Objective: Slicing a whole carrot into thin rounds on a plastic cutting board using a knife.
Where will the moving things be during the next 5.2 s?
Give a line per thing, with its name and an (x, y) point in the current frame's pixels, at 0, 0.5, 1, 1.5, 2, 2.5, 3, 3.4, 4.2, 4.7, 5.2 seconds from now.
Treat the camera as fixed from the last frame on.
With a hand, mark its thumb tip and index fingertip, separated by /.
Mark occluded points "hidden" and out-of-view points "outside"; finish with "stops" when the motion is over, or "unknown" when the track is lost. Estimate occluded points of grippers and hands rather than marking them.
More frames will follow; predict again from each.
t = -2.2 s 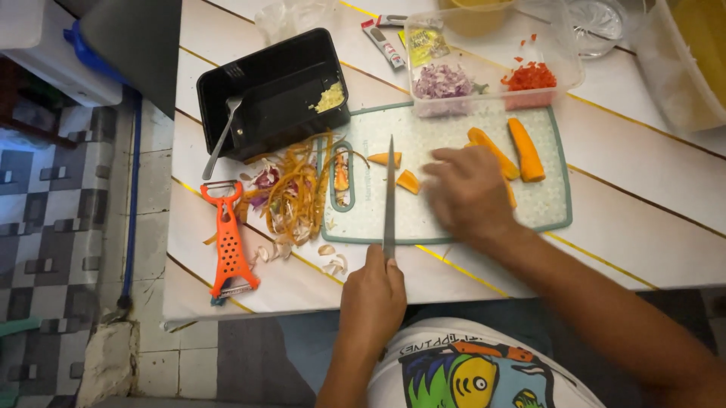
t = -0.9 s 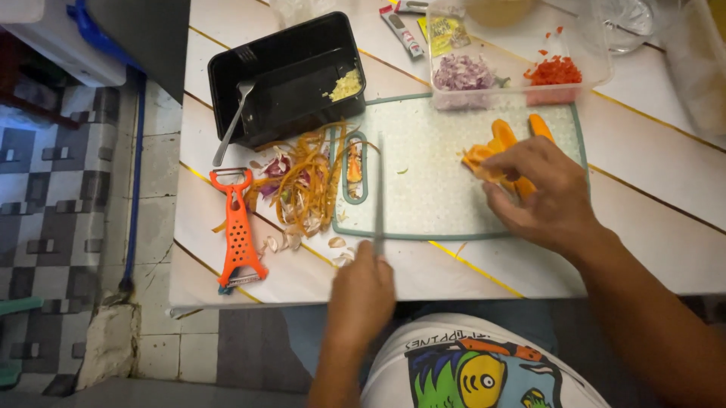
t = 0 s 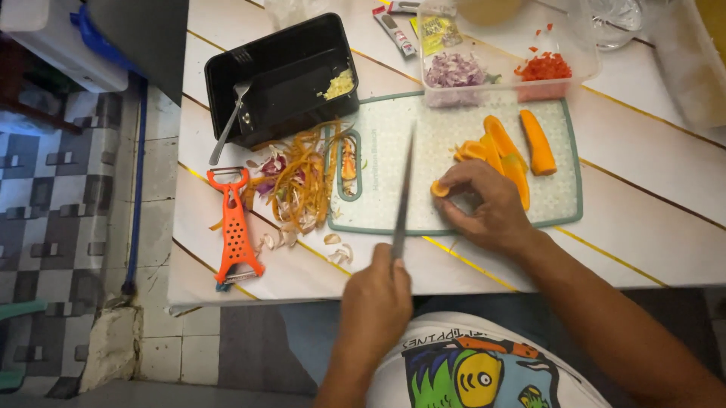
kitchen knife: (404, 202) (433, 191) (421, 188) (436, 190) (433, 193) (430, 195) (447, 195) (439, 197) (435, 197) (435, 200) (436, 203)
short carrot end chunk: (440, 189) (438, 187) (438, 182) (435, 188) (433, 189) (431, 190) (441, 193) (435, 194) (433, 194) (434, 196) (436, 210)
left hand: (400, 264)/(394, 266) (419, 264)/(415, 263) (415, 258)/(412, 260) (423, 266)/(419, 267) (420, 272)/(415, 275) (419, 275)/(417, 274) (428, 280)/(425, 272) (423, 278)/(420, 271) (422, 277)/(421, 270) (423, 282)/(422, 276) (419, 289)/(421, 278)
right hand: (440, 197)/(442, 188) (439, 199)/(442, 186) (439, 198)/(445, 178) (436, 201)/(443, 187) (435, 202)/(438, 192) (433, 204)/(438, 192) (455, 168)/(436, 170) (446, 165)/(422, 194) (439, 167)/(422, 194) (434, 168)/(425, 192) (447, 137)/(443, 170)

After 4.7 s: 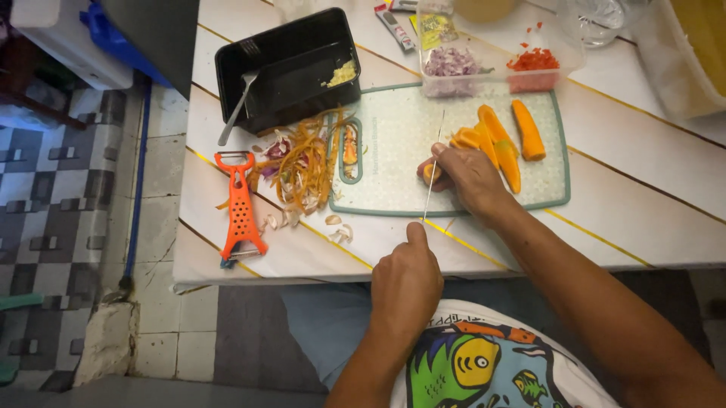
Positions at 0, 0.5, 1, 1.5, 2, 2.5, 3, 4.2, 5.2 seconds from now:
kitchen knife: (432, 176) (433, 179) (435, 193) (435, 189) (424, 185) (430, 151) (425, 149) (431, 158) (433, 158)
short carrot end chunk: (431, 172) (433, 177) (433, 177) (445, 172) (431, 177) (430, 152) stops
left hand: (420, 253)/(419, 248) (416, 261)/(417, 250) (415, 270)/(420, 256) (421, 257)/(419, 257) (416, 253)/(413, 255) (422, 222)/(421, 222) (418, 222)/(418, 221) (421, 224)/(421, 221) (425, 232)/(426, 222)
right hand: (432, 144)/(422, 169) (443, 108)/(439, 141) (413, 109)/(424, 154) (451, 181)/(454, 163) (428, 189)/(430, 171) (439, 159)/(436, 148) (430, 165)/(437, 149) (436, 164)/(439, 146) (443, 160)/(442, 147)

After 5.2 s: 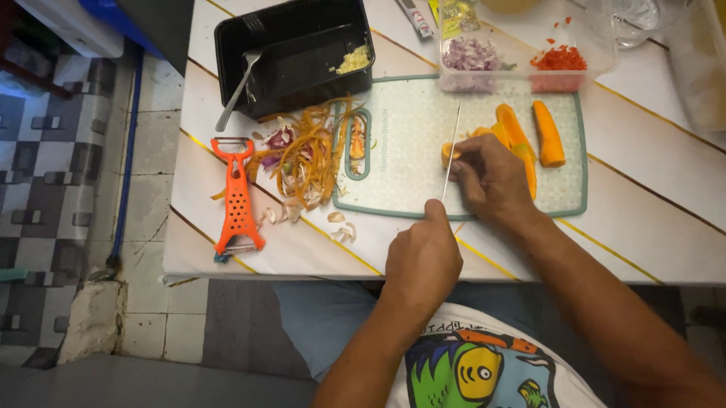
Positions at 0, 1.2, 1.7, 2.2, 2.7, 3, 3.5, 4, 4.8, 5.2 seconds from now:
kitchen knife: (449, 161) (439, 168) (434, 159) (451, 157) (430, 169) (395, 176) (389, 187) (405, 195) (403, 187) (409, 164)
short carrot end chunk: (450, 153) (449, 148) (457, 146) (454, 152) (453, 157) (455, 163) (437, 162) (418, 162) stops
small carrot wedge: hidden (422, 157) (422, 157) (422, 157) (422, 157) (422, 157) (410, 167) hidden hidden hidden
left hand: (436, 239)/(437, 228) (422, 234)/(422, 231) (420, 226)/(420, 229) (432, 229)/(432, 231) (418, 236)/(415, 238) (396, 239)/(389, 244) (388, 246)/(382, 250) (400, 254)/(394, 258) (400, 244)/(391, 252) (404, 221)/(397, 227)
right hand: (458, 162)/(458, 149) (446, 155)/(455, 141) (459, 153)/(458, 135) (452, 161)/(462, 144) (455, 160)/(468, 148) (463, 157)/(462, 149) (420, 159)/(408, 164) (418, 162)/(422, 160) (428, 164)/(424, 155) (411, 174)/(429, 162)

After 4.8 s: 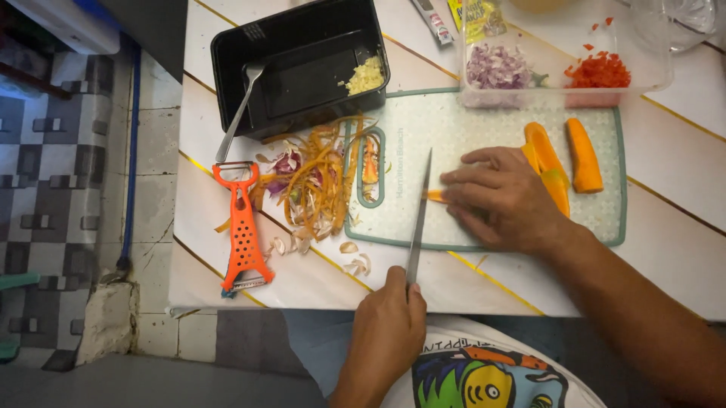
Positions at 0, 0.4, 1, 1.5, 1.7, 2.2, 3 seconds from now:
kitchen knife: (420, 223) (427, 199) (427, 214) (418, 219) (419, 214) (426, 215) (426, 216)
left hand: (417, 288)/(408, 297) (422, 264)/(414, 268) (422, 280)/(414, 288) (413, 285)/(407, 293) (413, 284)/(406, 290) (414, 290)/(410, 295) (417, 286)/(413, 293)
right hand: (450, 204)/(445, 195) (430, 214)/(450, 200) (436, 209)/(438, 205) (429, 209)/(439, 202) stops

